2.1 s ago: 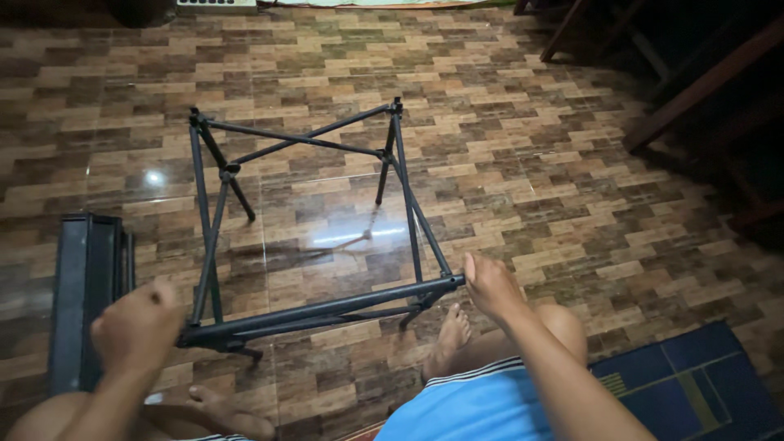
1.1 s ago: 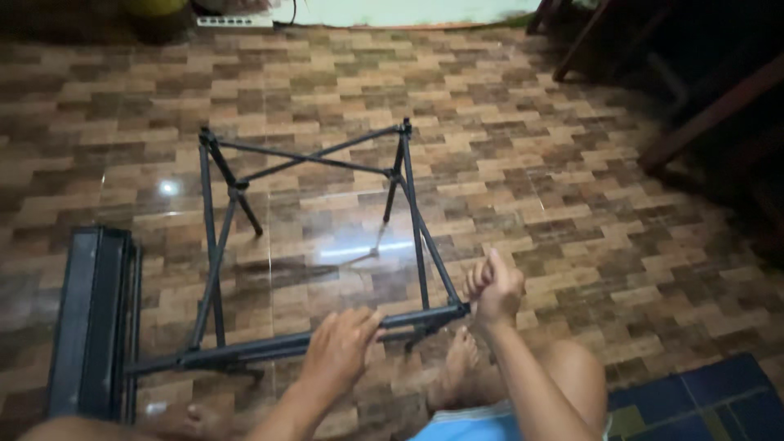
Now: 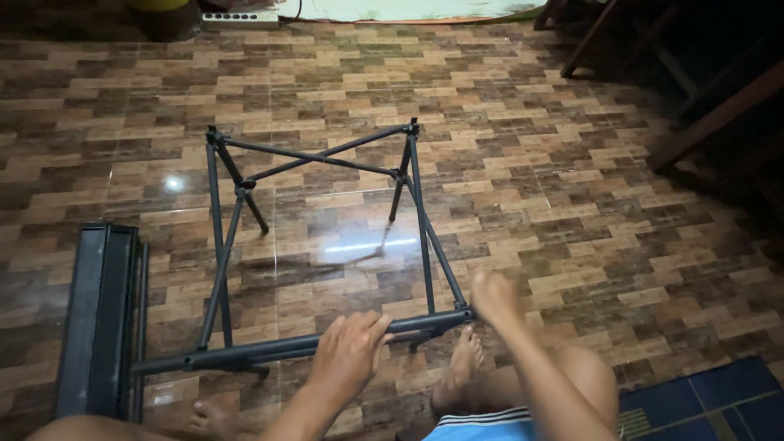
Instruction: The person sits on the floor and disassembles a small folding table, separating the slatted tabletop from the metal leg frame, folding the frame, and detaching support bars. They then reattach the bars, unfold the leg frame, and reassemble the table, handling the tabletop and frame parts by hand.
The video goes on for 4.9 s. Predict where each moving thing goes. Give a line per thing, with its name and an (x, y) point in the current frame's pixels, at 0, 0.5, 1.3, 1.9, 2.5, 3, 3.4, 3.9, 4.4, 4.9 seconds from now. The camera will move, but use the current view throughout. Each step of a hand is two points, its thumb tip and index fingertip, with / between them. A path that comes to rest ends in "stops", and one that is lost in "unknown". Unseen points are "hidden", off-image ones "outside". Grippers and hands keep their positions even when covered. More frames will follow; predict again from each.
black metal support bar: (318, 341) (324, 340) (296, 351) hidden hidden hidden hidden hidden hidden hidden
black metal support bar: (142, 331) (142, 331) (142, 331) (142, 331) (120, 315) (152, 166) (275, 154) (329, 151) (332, 137) (332, 145)
left hand: (388, 338)/(387, 322) (386, 338)/(388, 318) (116, 282)/(112, 281) (148, 363)/(153, 363) (132, 355)/(123, 352) (119, 207)/(130, 186) (239, 173)/(248, 157) (265, 166)/(274, 154) (270, 160)/(272, 141) (270, 168)/(269, 147)
right hand: (482, 253)/(480, 276) (480, 270)/(482, 283) (272, 263)/(272, 256) (331, 277)/(314, 260) (271, 283)/(260, 259) (259, 316)/(246, 286) (336, 192)/(330, 176) (364, 159)/(355, 144) (361, 140)/(358, 130) (360, 149)/(358, 141)

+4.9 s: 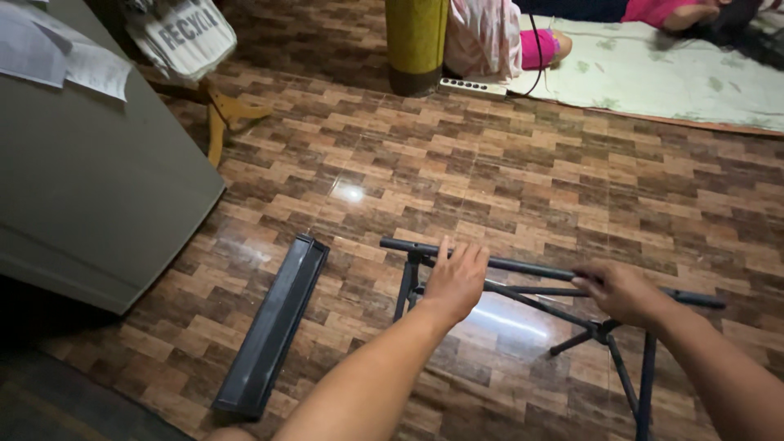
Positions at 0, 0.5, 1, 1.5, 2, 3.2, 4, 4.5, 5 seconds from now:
black metal support bar: (549, 272) (546, 275) (547, 279) (548, 282) (523, 281) (507, 284) (514, 285) (519, 282) (554, 279)
left hand: (476, 271)/(484, 251) (404, 161)/(405, 165) (412, 206)/(407, 223) (402, 202)/(398, 219) (531, 274)/(530, 259) (614, 310)/(615, 313) (617, 316)/(617, 314) (626, 310)/(638, 295) (413, 283)/(432, 248)
right hand: (575, 282)/(573, 270) (577, 286)/(574, 271) (578, 290)/(574, 277) (579, 293)/(576, 277) (684, 275)/(678, 289) (671, 304)/(672, 313) (692, 266)/(680, 287) (651, 276)/(656, 274) (541, 294)/(541, 279)

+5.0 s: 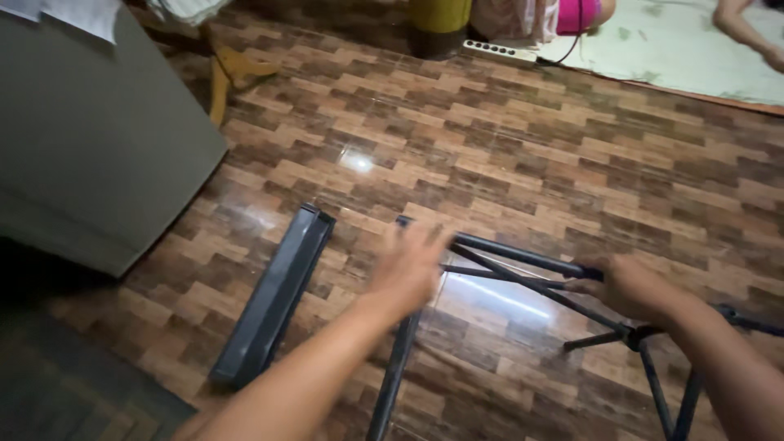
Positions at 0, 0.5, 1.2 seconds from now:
black folding metal leg frame: (551, 343) (578, 308) (517, 257)
black metal support bar: (588, 272) (615, 194) (548, 167)
left hand: (425, 267)/(449, 229) (460, 420)/(461, 392) (317, 293)/(318, 291)
right hand: (568, 287)/(569, 270) (614, 204)/(621, 196) (393, 282)/(386, 263)

